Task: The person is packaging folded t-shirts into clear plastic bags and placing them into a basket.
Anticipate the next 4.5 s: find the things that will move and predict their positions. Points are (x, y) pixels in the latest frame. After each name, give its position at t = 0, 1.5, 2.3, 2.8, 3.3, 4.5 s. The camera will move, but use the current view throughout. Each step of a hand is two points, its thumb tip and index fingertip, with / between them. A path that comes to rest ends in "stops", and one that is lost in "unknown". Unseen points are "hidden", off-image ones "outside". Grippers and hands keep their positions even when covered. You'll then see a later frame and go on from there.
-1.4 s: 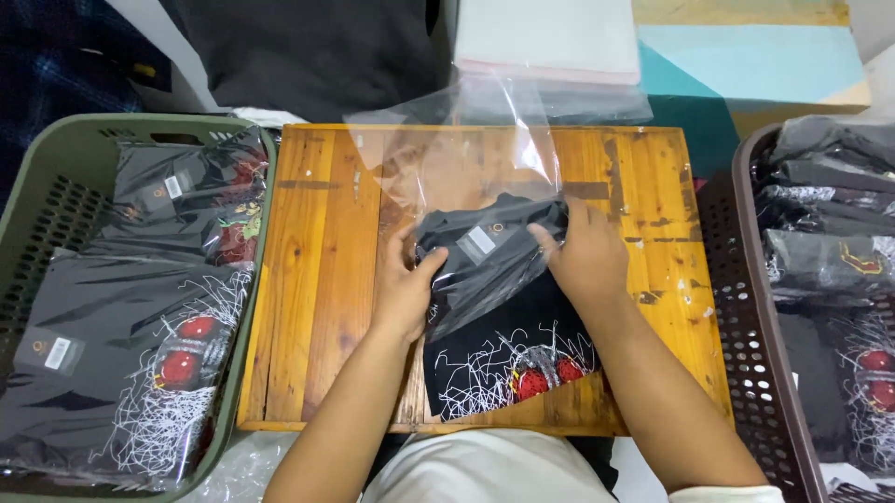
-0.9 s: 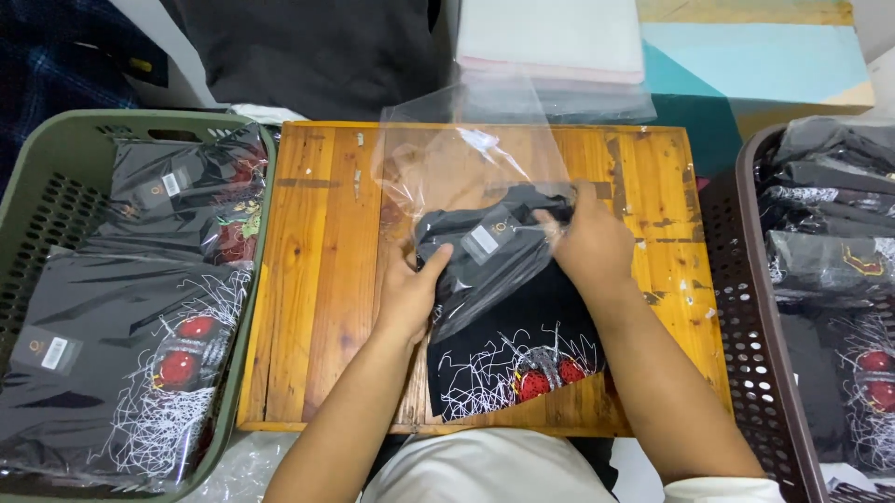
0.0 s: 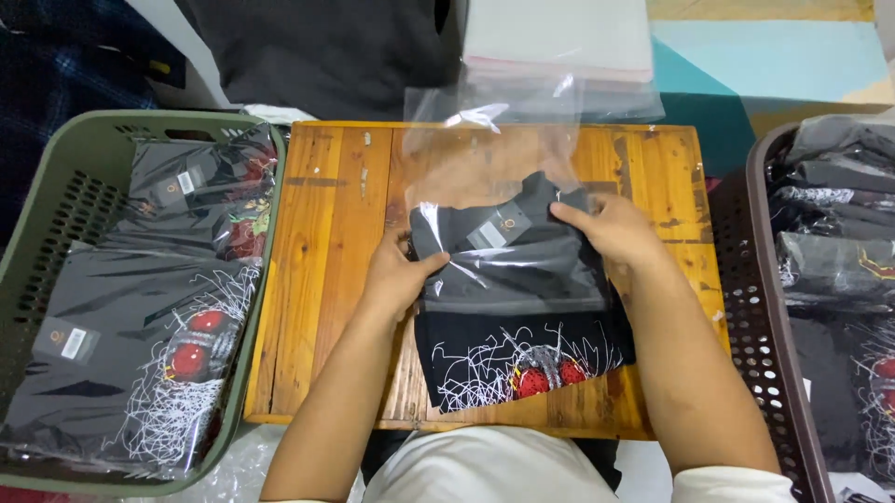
folded black printed t-shirt: (517, 296) (531, 329) (505, 324) (506, 319) (509, 323) (506, 332)
clear plastic bag: (503, 198) (545, 242) (539, 239) (536, 235) (540, 239) (521, 272)
left hand: (459, 261)/(422, 231) (456, 330)/(425, 273) (420, 244)/(416, 246) (429, 269)/(425, 263) (432, 330)/(413, 286) (422, 366)/(405, 323)
right hand: (548, 214)/(575, 212) (603, 303)/(610, 259) (585, 275)/(604, 263) (573, 270)/(595, 261) (567, 281)/(592, 265) (593, 339)/(590, 281)

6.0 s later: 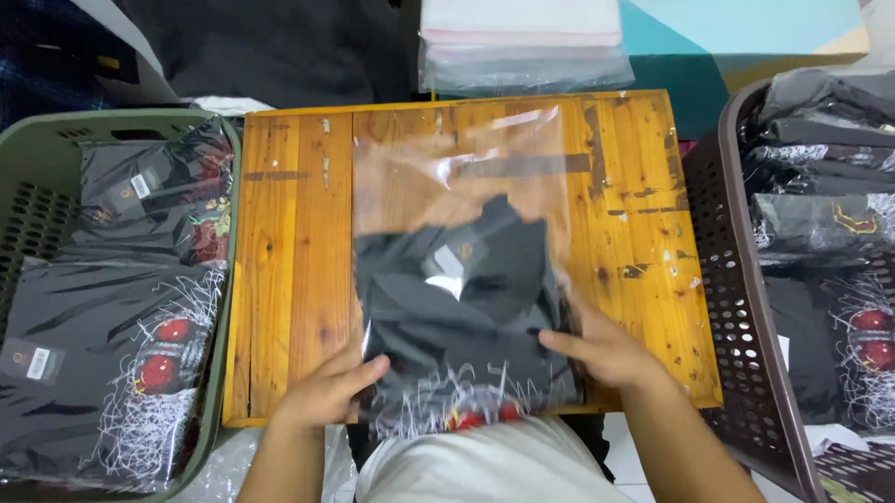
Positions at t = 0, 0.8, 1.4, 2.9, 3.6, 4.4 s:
folded black printed t-shirt: (466, 319) (477, 277) (473, 243) (448, 218) (435, 204) (409, 176)
clear plastic bag: (464, 272) (480, 227) (474, 202) (441, 187) (434, 174) (414, 167)
left hand: (384, 363)/(396, 317) (409, 352)/(376, 291) (395, 300)/(373, 281) (404, 302)/(407, 302) (396, 236)/(422, 229) (381, 229)/(382, 231)
right hand: (537, 333)/(543, 255) (574, 333)/(606, 258) (557, 315)/(610, 266) (481, 302)/(462, 263) (463, 286)/(455, 249) (434, 254)/(424, 221)

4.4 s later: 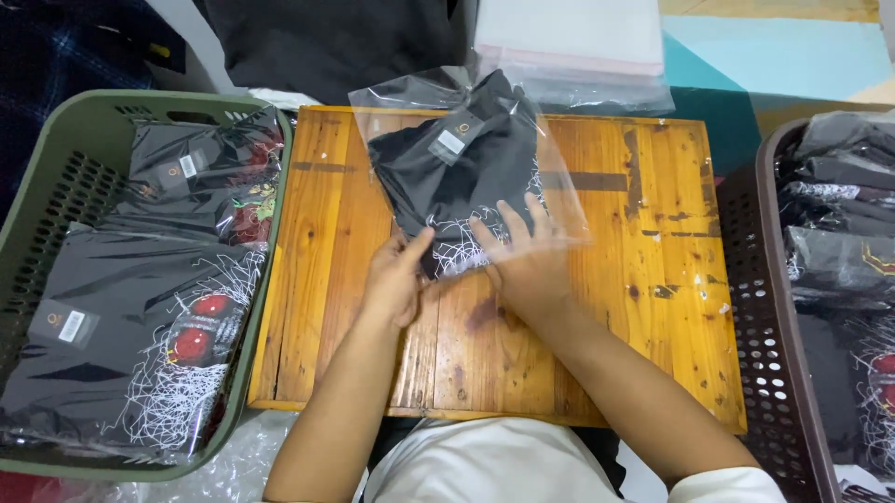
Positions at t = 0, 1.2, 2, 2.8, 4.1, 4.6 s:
folded black printed t-shirt: (459, 179) (458, 223) (447, 221) (432, 299) (470, 259) (493, 258)
clear plastic bag: (464, 170) (458, 223) (452, 223) (435, 301) (474, 274) (497, 271)
left hand: (428, 227)/(423, 230) (422, 284)/(412, 280) (421, 279)/(400, 272) (394, 310)/(452, 302) (374, 344)/(451, 361) (446, 328)/(467, 323)
right hand: (474, 257)/(470, 223) (473, 318)/(462, 270) (459, 324)/(435, 271) (432, 413)/(424, 328) (477, 334)/(475, 280) (472, 372)/(476, 285)

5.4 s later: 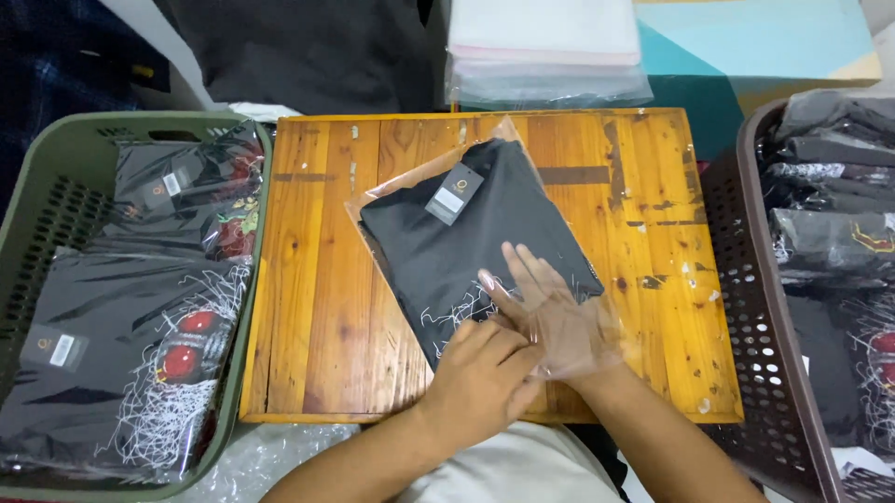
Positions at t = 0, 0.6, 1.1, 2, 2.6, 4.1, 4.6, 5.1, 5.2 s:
folded black printed t-shirt: (480, 254) (475, 260) (477, 255) (489, 261) (477, 240) (466, 220) (479, 227) stops
clear plastic bag: (485, 265) (482, 270) (484, 264) (499, 284) (489, 270) (473, 238) (487, 254) stops
left hand: (539, 371)/(540, 357) (571, 369)/(567, 369) (573, 368)/(573, 366) (441, 381)/(420, 356) (437, 390)/(407, 338) (566, 341)/(559, 327) (442, 342)/(414, 281) (414, 318)/(401, 279) (411, 315)/(402, 277)
right hand: (493, 328)/(482, 272) (457, 184)/(483, 149) (451, 178)/(492, 140) (477, 388)/(453, 313) (414, 330)/(425, 260) (508, 286)/(486, 249) (597, 359)/(595, 333) (591, 272)/(602, 247) (592, 271)/(594, 237)

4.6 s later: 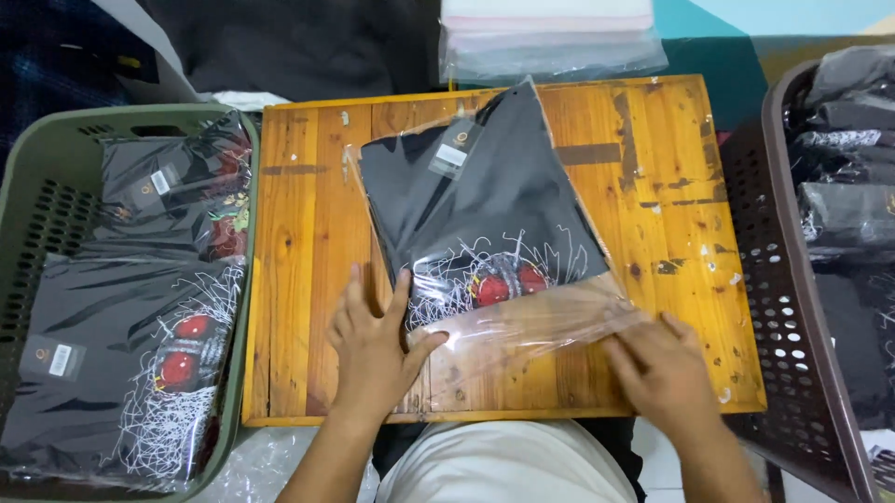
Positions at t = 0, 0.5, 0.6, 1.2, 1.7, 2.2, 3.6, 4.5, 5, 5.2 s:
folded black printed t-shirt: (480, 212) (481, 210) (484, 209) (470, 214) (496, 333) (510, 298) (499, 310) (494, 294) stops
clear plastic bag: (489, 240) (493, 241) (496, 243) (482, 249) (497, 293) (506, 277) (501, 282) (482, 267) stops
left hand: (444, 336)/(412, 273) (415, 312)/(399, 272) (411, 310)/(400, 270) (396, 294)/(382, 265) (270, 276)/(319, 253) (395, 201)/(400, 204) (434, 194)/(420, 178) (410, 146)/(403, 119) (407, 147)/(398, 92) (412, 146)/(402, 91)
right hand: (609, 348)/(607, 320) (602, 255)/(613, 228) (603, 255)/(605, 218) (589, 275)/(562, 264) (715, 224)/(680, 234) (594, 177)/(594, 187) (523, 264)/(538, 225) (408, 138)/(408, 128) (415, 131)/(415, 131) (422, 123)/(423, 127)

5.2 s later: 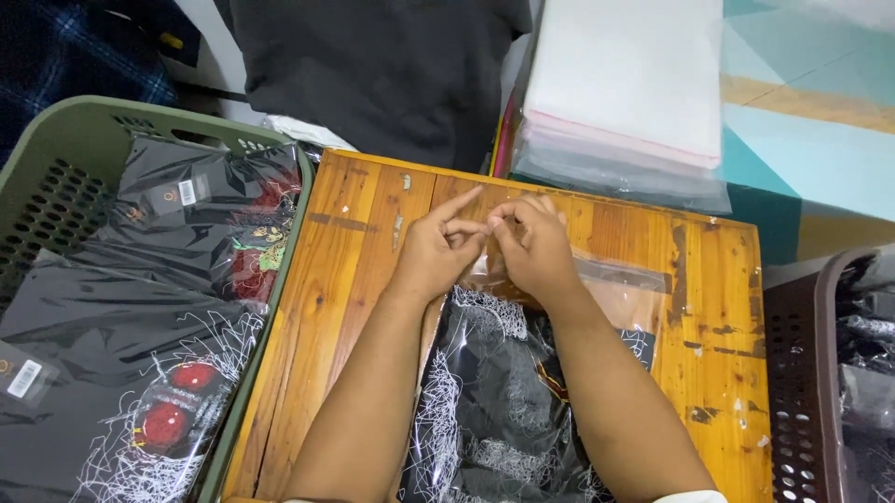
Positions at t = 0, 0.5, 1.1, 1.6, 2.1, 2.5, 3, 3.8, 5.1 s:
folded black printed t-shirt: (517, 405) (517, 405) (517, 405) (517, 405) (517, 405) (517, 405) (522, 401) (529, 398) (524, 428)
clear plastic bag: (526, 380) (534, 381) (518, 377) (515, 374) (526, 375) (527, 377) (527, 377) (534, 384) (528, 431)
thin clear adhesive liner strip: (576, 260) (632, 243) outside (859, 333) (822, 343) (796, 339) (794, 340) (799, 340) (805, 346)
left hand: (478, 242)/(483, 187) (466, 236)/(463, 183) (448, 228)/(433, 185) (448, 257)/(434, 241) (446, 261)/(443, 256) (444, 275)/(442, 261) (444, 268)/(441, 253) (447, 268)/(457, 253) (419, 322)/(432, 311)
right hand: (492, 219)/(491, 222) (656, 179)/(652, 178) outside (772, 305)/(776, 287) (669, 299)/(685, 276) (633, 300)/(641, 282) (636, 300)/(639, 286) (627, 307)/(638, 297) (643, 346)/(640, 333)

